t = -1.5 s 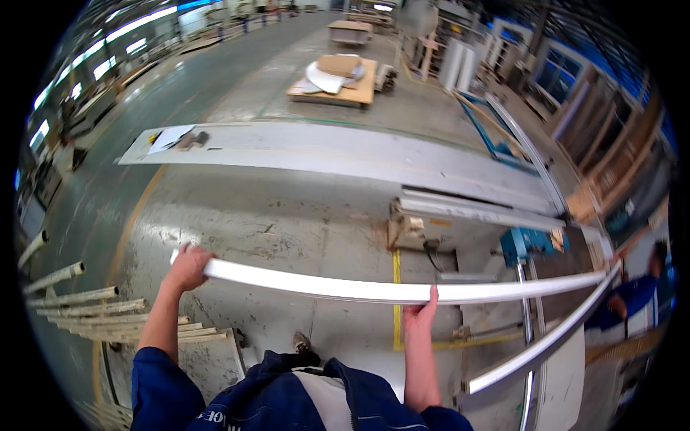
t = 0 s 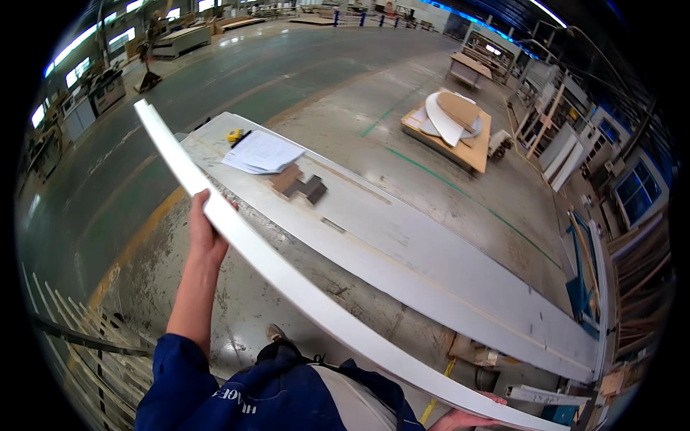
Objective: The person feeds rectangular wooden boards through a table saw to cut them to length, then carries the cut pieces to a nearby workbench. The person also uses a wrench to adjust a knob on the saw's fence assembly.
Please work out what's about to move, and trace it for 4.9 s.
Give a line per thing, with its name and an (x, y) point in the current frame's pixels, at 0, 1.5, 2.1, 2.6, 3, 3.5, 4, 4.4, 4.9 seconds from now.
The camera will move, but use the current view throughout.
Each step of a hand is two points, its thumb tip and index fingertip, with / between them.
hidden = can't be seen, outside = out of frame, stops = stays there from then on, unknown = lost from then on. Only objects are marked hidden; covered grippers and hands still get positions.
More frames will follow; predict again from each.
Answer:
long white-faced wooden strips: (307, 298) (152, 137) (167, 106) (238, 45) (268, 37) (314, 47) (357, 84) (401, 138) (463, 174)
left hand: (206, 188)/(222, 192) (86, 181)/(93, 180) (101, 137)/(93, 141) (181, 87)/(182, 91) (205, 77)/(207, 82) (240, 83)/(244, 86) (284, 80)/(289, 83) (339, 111)/(341, 115) (407, 118)/(410, 122)
right hand: (500, 414)/(508, 397) (203, 82)/(198, 76) (196, 77)/(192, 73) (197, 73)/(197, 76) (216, 64)/(217, 69) (264, 53)/(269, 55) (317, 73)/(321, 78) (369, 98)/(369, 102) (441, 141)/(440, 143)

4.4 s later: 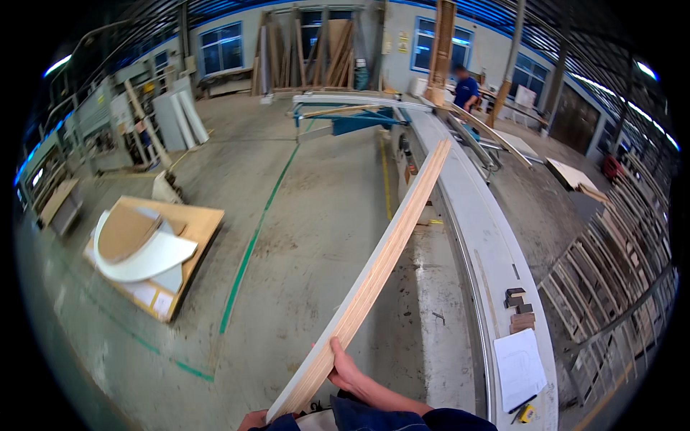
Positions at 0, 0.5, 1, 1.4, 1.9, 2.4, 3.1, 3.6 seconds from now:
long white-faced wooden strips: (379, 269) (392, 199) (383, 154) (381, 138) (373, 115) (339, 111) (362, 116) (376, 109)
left hand: (287, 406)/(282, 401) (298, 279)/(291, 276) (312, 192)/(306, 196) (315, 155)/(313, 157) (320, 125)/(317, 123) (312, 112)/(311, 109) (313, 112)/(314, 109) (350, 117)/(351, 117)
right hand: (331, 337)/(317, 341) (359, 220)/(346, 225) (360, 161)/(348, 164) (358, 140)/(348, 143) (357, 127)/(351, 132) (380, 145)/(376, 150) (378, 132)/(379, 136) (377, 126)/(382, 130)

